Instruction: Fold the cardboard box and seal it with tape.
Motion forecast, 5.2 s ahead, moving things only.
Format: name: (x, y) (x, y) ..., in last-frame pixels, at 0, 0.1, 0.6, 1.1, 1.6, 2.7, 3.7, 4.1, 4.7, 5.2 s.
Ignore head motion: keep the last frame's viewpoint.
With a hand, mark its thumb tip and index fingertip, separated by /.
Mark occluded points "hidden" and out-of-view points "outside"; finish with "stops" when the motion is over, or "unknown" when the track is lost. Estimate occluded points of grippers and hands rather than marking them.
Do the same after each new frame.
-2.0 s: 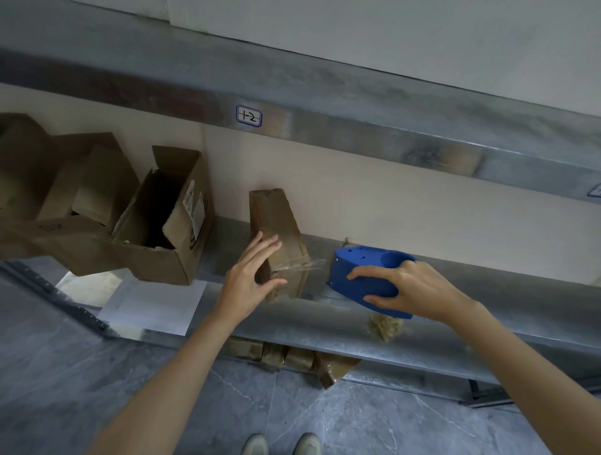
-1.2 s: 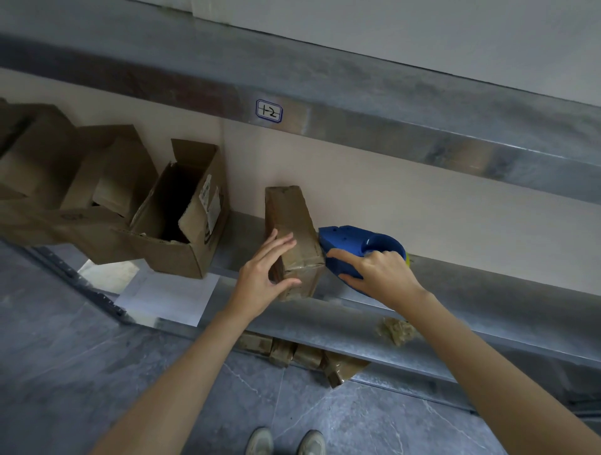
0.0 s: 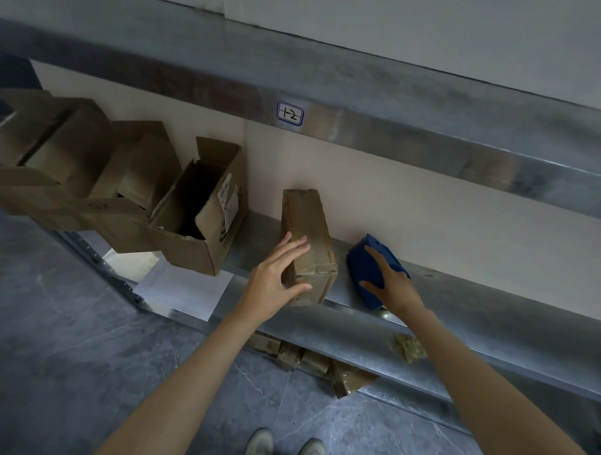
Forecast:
small cardboard box with red stripe: (309, 246) (309, 246) (308, 245) (308, 245) (307, 242) (308, 245) (308, 245) (309, 246) (308, 247) (297, 248)
blue tape dispenser: (376, 273) (376, 274) (391, 268) stops
left hand: (312, 285)/(308, 242) (313, 284)/(308, 242) (316, 285)/(308, 241) (308, 280)/(306, 243) (302, 266)/(307, 247) (290, 265)/(305, 248) (307, 269)/(305, 247) (309, 283)/(305, 247) (277, 271)/(277, 247) (275, 272)/(255, 232)
right hand: (362, 281)/(370, 247) (363, 283)/(374, 245) (331, 287)/(337, 238) (324, 280)/(325, 249) (322, 263)/(322, 249) (337, 255)/(329, 237) (321, 265)/(323, 245) (320, 282)/(322, 252) (313, 281)/(306, 259) (323, 250)/(326, 217)

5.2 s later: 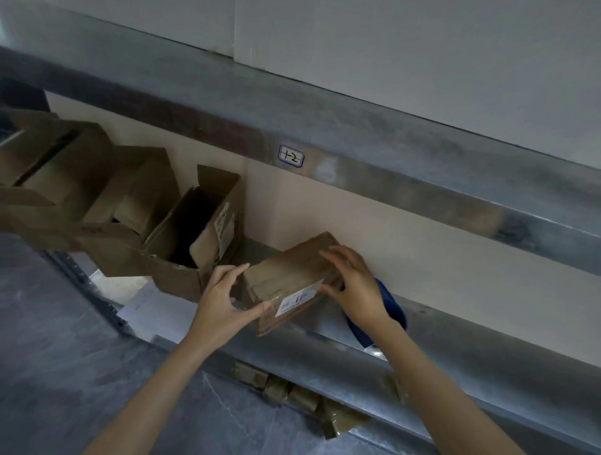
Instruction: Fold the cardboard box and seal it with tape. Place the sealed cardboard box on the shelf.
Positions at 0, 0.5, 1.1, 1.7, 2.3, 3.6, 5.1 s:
small cardboard box with red stripe: (290, 281) (297, 285) (298, 286) (296, 289) (292, 287) (349, 264) outside
left hand: (267, 305)/(249, 263) (259, 291)/(251, 256) (291, 260)/(279, 237) (287, 260)/(283, 243) (284, 273)/(275, 240) (311, 272)/(303, 235) outside
right hand: (317, 284)/(321, 250) (348, 291)/(343, 271) (328, 272)/(333, 257) (322, 272)/(328, 257) (323, 276)/(336, 254) (366, 298)/(405, 271) outside

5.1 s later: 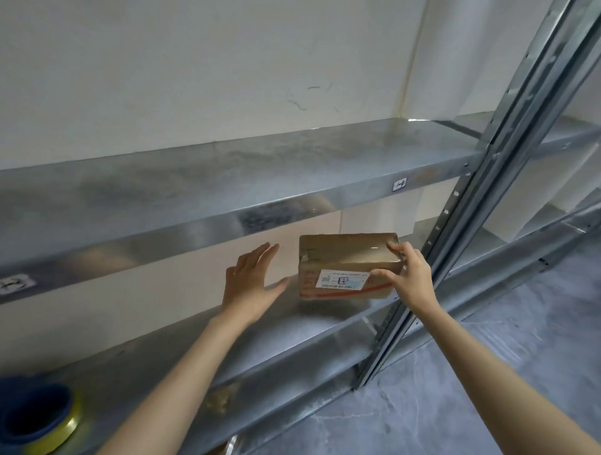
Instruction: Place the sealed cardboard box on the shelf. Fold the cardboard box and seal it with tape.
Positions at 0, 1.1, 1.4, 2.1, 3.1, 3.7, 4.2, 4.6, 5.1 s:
small cardboard box with red stripe: (347, 266) (338, 261) (339, 259) (349, 250) stops
left hand: (287, 273)/(274, 241) (312, 273)/(295, 251) (319, 278)/(303, 253) (294, 289)/(268, 268) outside outside outside outside outside
right hand: (370, 272)/(386, 250) (382, 253)/(376, 229) (386, 250)/(376, 233) (334, 252)/(325, 228) outside outside outside outside outside

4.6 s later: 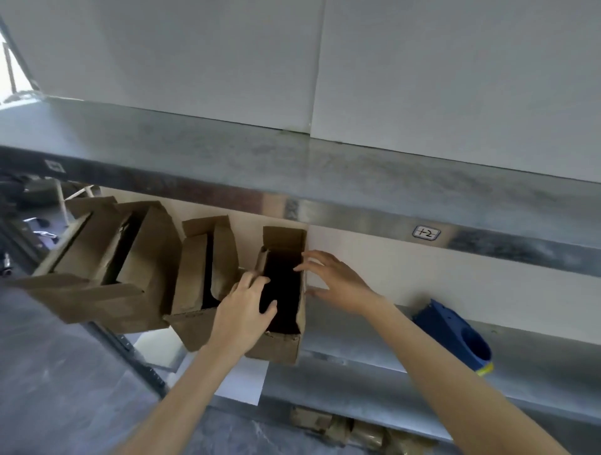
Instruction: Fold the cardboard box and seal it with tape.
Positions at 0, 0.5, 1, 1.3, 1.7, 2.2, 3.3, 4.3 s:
cardboard box with black logo and white label: (279, 296) (293, 301) (315, 309) (331, 316) (341, 311) (346, 315) (348, 318) (352, 315)
left hand: (276, 299)/(269, 280) (282, 301)/(279, 279) (297, 294)/(295, 282) (303, 293)/(302, 279) (311, 289)/(302, 260) (321, 295)/(302, 264) (322, 319)/(308, 277) (334, 320)/(324, 293)
right hand: (307, 289)/(296, 267) (321, 311)/(326, 294) (334, 325)/(337, 312) (342, 321)/(346, 310) (355, 317)/(358, 308) (358, 306)/(361, 299) (382, 299)/(374, 287) (382, 312)/(379, 295)

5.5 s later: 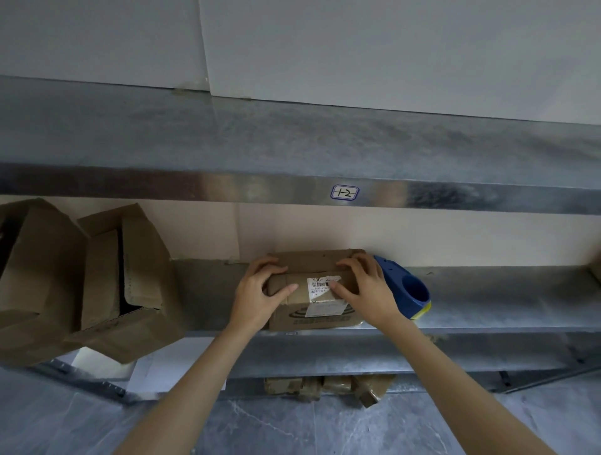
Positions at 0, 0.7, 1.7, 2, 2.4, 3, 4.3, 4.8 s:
blue tape dispenser: (404, 289) (393, 287) (408, 270) (381, 257) (328, 266) (328, 268) (329, 293) (325, 296)
cardboard box with black logo and white label: (313, 291) (322, 290) (321, 291) (319, 291) (312, 297) (311, 297) (310, 304) (310, 304)
left hand: (294, 286)/(287, 272) (296, 286)/(289, 271) (295, 286)/(288, 271) (295, 286)/(288, 271) (288, 289)/(285, 270) (288, 291)/(285, 272) (282, 272)/(300, 259) (284, 263)/(293, 262)
right hand: (331, 282)/(338, 263) (390, 286)/(402, 268) (396, 273)/(404, 234) (365, 258)/(362, 228) (314, 276)/(305, 236) (311, 272)/(308, 237) (324, 309)/(306, 277) (320, 312)/(301, 277)

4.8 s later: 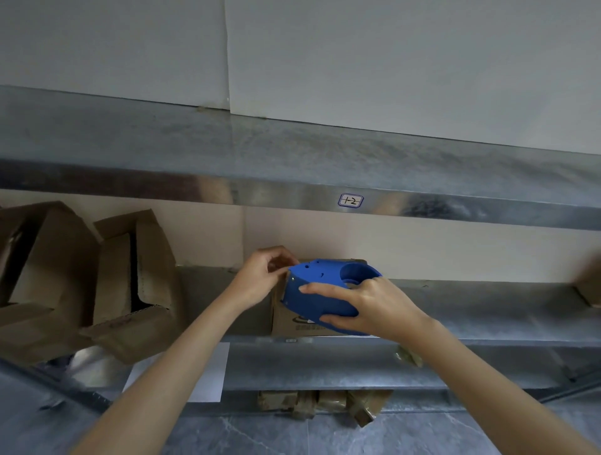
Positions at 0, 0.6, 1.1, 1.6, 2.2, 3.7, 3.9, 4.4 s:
blue tape dispenser: (331, 296) (391, 281) (413, 280) (405, 282) (391, 279) (400, 277) stops
cardboard box with black logo and white label: (308, 315) (308, 315) (319, 300) stops
left hand: (289, 268)/(298, 267) (251, 264)/(255, 261) (285, 286)/(266, 266) (283, 289)/(268, 273) (279, 292)/(261, 275) (282, 290)/(269, 271) stops
right hand: (324, 312)/(307, 279) (386, 292)/(366, 262) (406, 291)/(390, 255) (399, 288)/(383, 260) (380, 282)/(363, 257) (388, 275)/(371, 256) (393, 276)/(376, 256) (392, 277)/(375, 258)

